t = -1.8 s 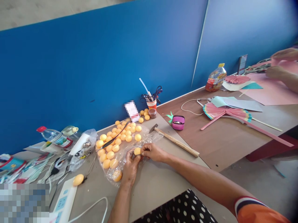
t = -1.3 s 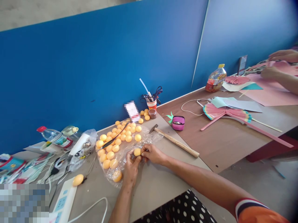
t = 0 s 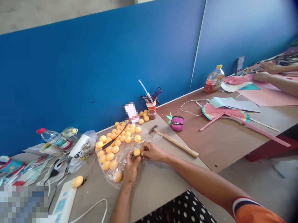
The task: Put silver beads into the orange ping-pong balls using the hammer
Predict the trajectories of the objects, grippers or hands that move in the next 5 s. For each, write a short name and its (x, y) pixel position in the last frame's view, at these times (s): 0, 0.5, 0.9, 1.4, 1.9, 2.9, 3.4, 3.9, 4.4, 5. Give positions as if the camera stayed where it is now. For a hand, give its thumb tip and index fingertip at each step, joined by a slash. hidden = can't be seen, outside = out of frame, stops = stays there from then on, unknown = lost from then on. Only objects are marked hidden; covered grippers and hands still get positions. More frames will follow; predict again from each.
right hand: (143, 154)/(143, 153) (151, 161)/(148, 163) (152, 159)/(149, 161) (147, 155)/(146, 154) (141, 152)/(142, 152) (141, 156)/(142, 155) (142, 155)/(142, 154) (142, 154)/(142, 153) (152, 158)/(150, 158) (148, 153)/(147, 154)

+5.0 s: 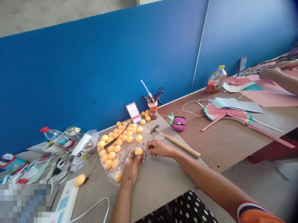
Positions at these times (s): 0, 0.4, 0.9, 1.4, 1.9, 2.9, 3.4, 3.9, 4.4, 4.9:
orange ping-pong ball with silver beads: (139, 152) (139, 151) (139, 152) (139, 152) (139, 153) (136, 152) (135, 151) (135, 151) (133, 150) (127, 150)
left hand: (140, 154)/(137, 150) (141, 154)/(138, 149) (141, 154)/(137, 150) (142, 155)/(137, 151) (142, 155)/(136, 151) (138, 153)/(135, 149) (136, 152)/(134, 149) (136, 152)/(134, 149) (134, 152)/(132, 149) (128, 151)/(128, 150)
right hand: (149, 153)/(148, 153) (144, 155)/(143, 155) (144, 155)/(144, 156) (145, 156)/(144, 155) (144, 156)/(143, 155) (154, 157)/(153, 157) (150, 150)/(147, 153) (150, 150)/(147, 153) (150, 145)/(148, 147) (151, 145)/(148, 147)

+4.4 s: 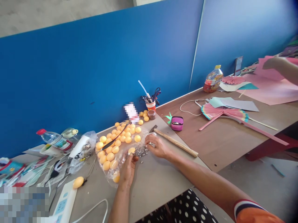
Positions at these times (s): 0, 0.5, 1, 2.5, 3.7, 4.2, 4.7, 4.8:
orange ping-pong ball with silver beads: (132, 151) (125, 151) (127, 151) (135, 153) stops
left hand: (132, 152)/(130, 150) (126, 152)/(126, 151) (126, 152)/(127, 151) (136, 155)/(133, 149) stops
right hand: (148, 145)/(146, 147) (149, 146)/(146, 147) (139, 160)/(136, 162) (140, 152)/(142, 152) (139, 155)/(141, 154) stops

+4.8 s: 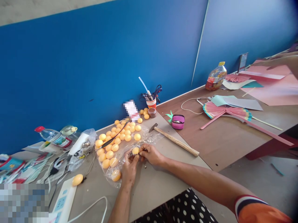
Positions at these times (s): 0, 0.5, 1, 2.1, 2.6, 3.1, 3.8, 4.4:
right hand: (140, 154)/(140, 153) (140, 152)/(141, 151) (147, 168)/(143, 171) (142, 152)/(141, 151) (140, 154)/(141, 154) (140, 154)/(141, 154) (142, 155)/(142, 153) (151, 162)/(150, 162)

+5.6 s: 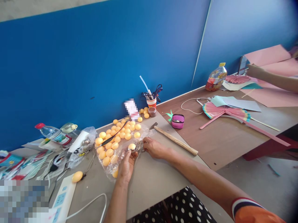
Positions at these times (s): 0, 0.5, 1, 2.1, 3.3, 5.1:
left hand: (131, 149)/(130, 146) (134, 150)/(132, 146) (137, 151)/(134, 145) (138, 152)/(134, 148) (138, 152)/(133, 148) (136, 151)/(132, 146)
right hand: (146, 149)/(145, 152) (146, 144)/(144, 144) (141, 150)/(141, 149) (142, 152)/(141, 153) (142, 153)/(142, 153) (146, 157)/(145, 160)

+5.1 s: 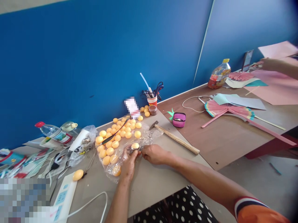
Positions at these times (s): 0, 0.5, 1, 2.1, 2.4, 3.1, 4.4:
right hand: (147, 156)/(146, 159) (143, 147)/(143, 147) (143, 148)/(142, 147) (141, 150)/(142, 151) (141, 151)/(142, 151) (141, 150)/(142, 148) (153, 155)/(151, 158)

